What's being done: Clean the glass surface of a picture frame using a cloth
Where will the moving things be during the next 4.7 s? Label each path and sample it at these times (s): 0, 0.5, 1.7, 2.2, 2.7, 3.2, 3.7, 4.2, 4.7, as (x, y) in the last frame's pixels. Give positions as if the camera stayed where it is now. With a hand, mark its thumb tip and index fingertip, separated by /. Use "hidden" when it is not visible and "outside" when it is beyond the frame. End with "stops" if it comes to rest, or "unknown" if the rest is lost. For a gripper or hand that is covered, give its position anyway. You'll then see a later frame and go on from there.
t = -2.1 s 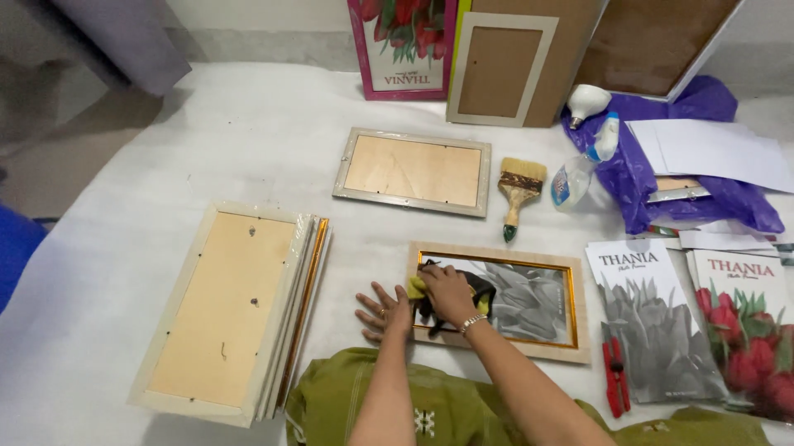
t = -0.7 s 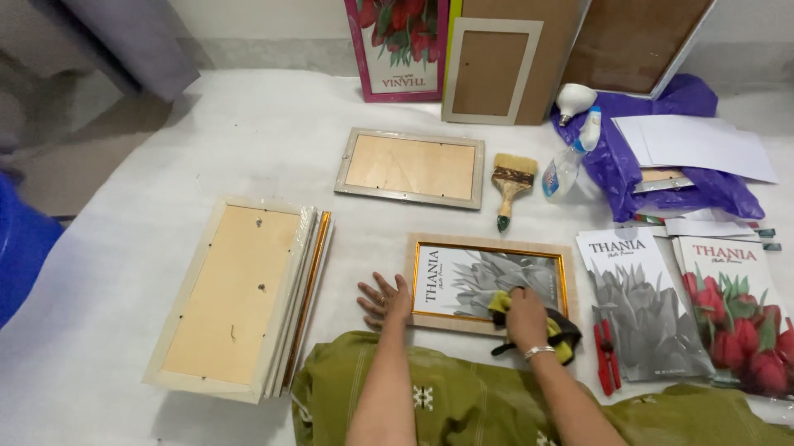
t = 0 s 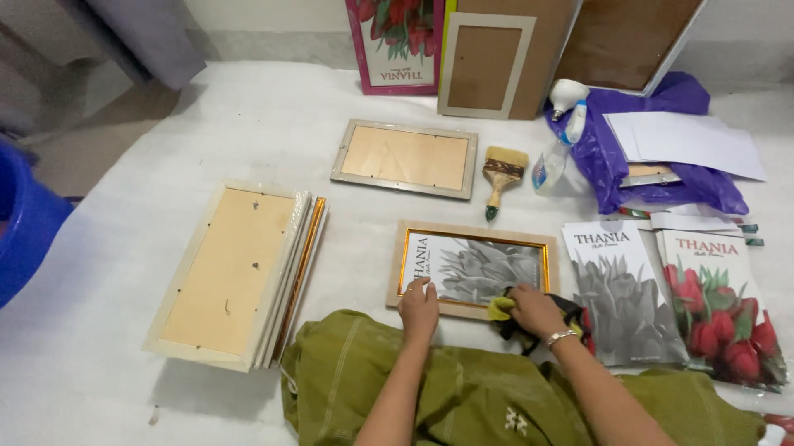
yellow and black cloth: (531, 316) (470, 315) (410, 280) (436, 287) (456, 255) (486, 255) (503, 279) (508, 300) (515, 264)
gold-trimmed picture frame with gray tulip print: (474, 273) (476, 277) (470, 273) (466, 278) (467, 276) (467, 275) (461, 275) stops
left hand: (431, 286)/(430, 280) (431, 293)/(432, 286) (426, 279)/(430, 271) (453, 294)/(460, 286) (475, 256)/(481, 243) (502, 249)/(510, 239) (514, 278)/(524, 267) (524, 303)/(531, 298) (533, 255)/(536, 245)
right hand: (514, 308)/(513, 299) (438, 297)/(444, 283) (529, 284)/(533, 276) (538, 285)/(546, 271) (545, 285)/(548, 270) (550, 283)/(548, 269) stops

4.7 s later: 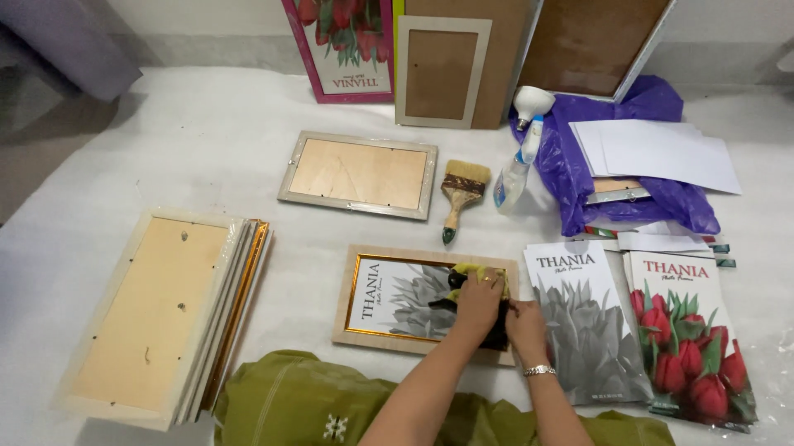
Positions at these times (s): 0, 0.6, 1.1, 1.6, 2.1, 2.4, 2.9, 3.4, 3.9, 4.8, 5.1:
yellow and black cloth: (479, 299) (473, 292) (453, 321) (430, 337) (418, 313) (401, 311) (376, 331) (370, 310) (373, 285) (371, 300) (478, 325)
left hand: (497, 289)/(500, 278) (494, 283)/(496, 279) (467, 319)/(479, 312) (437, 336)/(456, 326) (430, 312)/(440, 302) (408, 310)/(422, 298) (385, 329)/(400, 317) (384, 298)/(390, 288) (384, 272)/(384, 259) (382, 294)/(378, 272) (488, 321)/(495, 304)

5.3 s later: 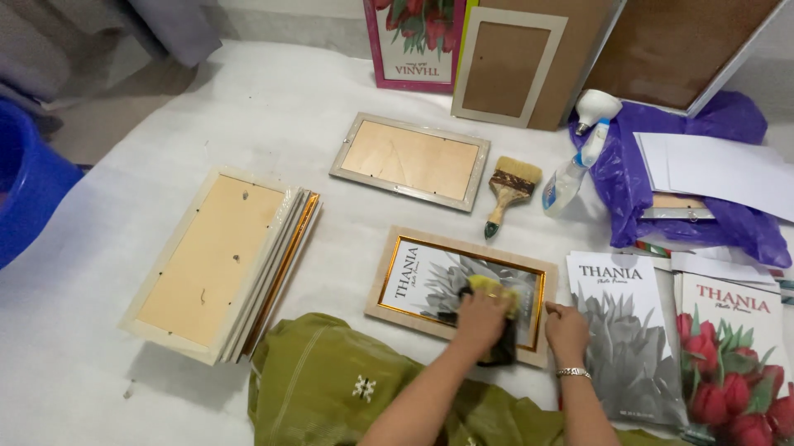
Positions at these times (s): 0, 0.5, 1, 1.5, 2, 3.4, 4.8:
yellow and black cloth: (488, 315) (478, 320) (392, 309) (510, 339) (399, 311) (408, 291) (480, 285)
left hand: (501, 315)/(510, 304) (493, 309)/(497, 303) (404, 299)/(415, 290) (531, 337)/(535, 332) (415, 310)/(423, 302) (416, 277)/(424, 268) (501, 267)/(497, 265)

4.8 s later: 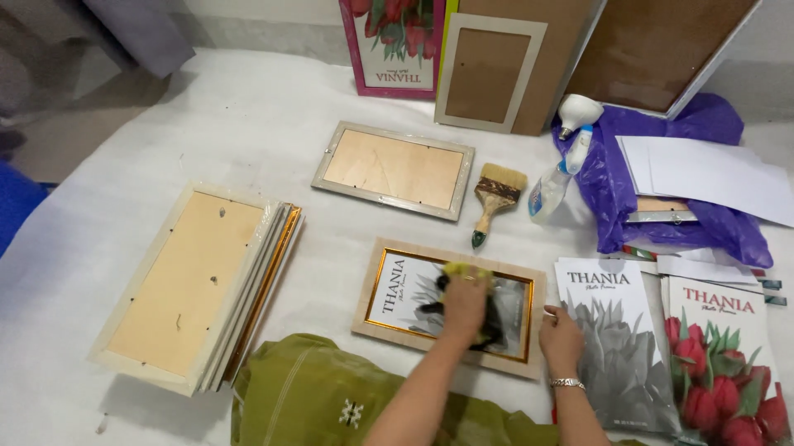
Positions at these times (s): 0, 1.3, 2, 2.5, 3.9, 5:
yellow and black cloth: (466, 299) (499, 309) (471, 288) (438, 305) (394, 277) (362, 327)
left hand: (487, 280)/(483, 277) (517, 307)/(523, 299) (486, 287)/(492, 275) (448, 307)/(462, 296) (403, 269)/(409, 258) (368, 340)/(379, 317)
right hand: (551, 320)/(546, 309) (552, 320)/(546, 313) (556, 322)/(545, 312) (553, 320)/(547, 311) (553, 324)/(546, 318) (531, 341)/(547, 338)

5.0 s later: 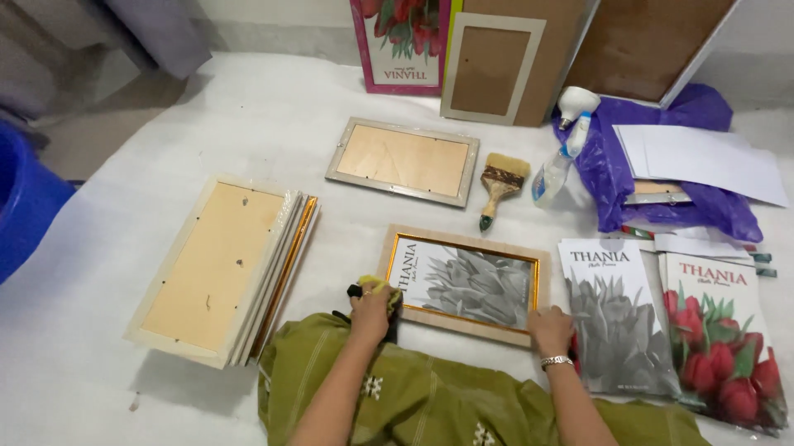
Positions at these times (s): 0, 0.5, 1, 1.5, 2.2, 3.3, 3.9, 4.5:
yellow and black cloth: (375, 304) (376, 300) (507, 334) (398, 315) (479, 326) (530, 301) (532, 283) (522, 242)
gold-trimmed picture frame with gray tulip print: (464, 285) (468, 279) (463, 279) (465, 278) (464, 280) (455, 274) stops
left hand: (381, 315)/(391, 294) (382, 303)/(386, 281) (519, 347)/(528, 323) (403, 308)/(405, 301) (489, 339)/(493, 322) (559, 301)/(544, 283) (542, 281)/(543, 266) (535, 234)/(535, 230)
right hand: (534, 313)/(550, 311) (540, 298)/(552, 301) (548, 298)/(535, 299) (550, 288)/(538, 295) (558, 289)/(540, 290) (583, 283)/(542, 289) (584, 282)/(530, 284) (554, 285)/(550, 291)

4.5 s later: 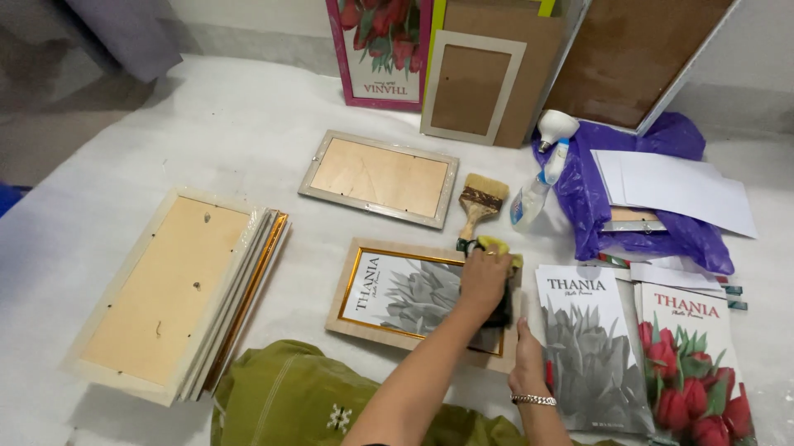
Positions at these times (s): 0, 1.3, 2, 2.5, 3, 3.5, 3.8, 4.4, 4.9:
yellow and black cloth: (491, 273) (480, 269) (456, 268) (387, 265) (403, 261) (338, 334) (349, 276) (356, 339) (370, 351)
left hand: (504, 266)/(504, 261) (490, 266)/(496, 254) (467, 266)/(473, 252) (391, 255)/(397, 237) (412, 251)/(414, 243) (346, 325)/(336, 308) (354, 270)/(353, 255) (372, 344)/(363, 318) (376, 344)/(369, 327)

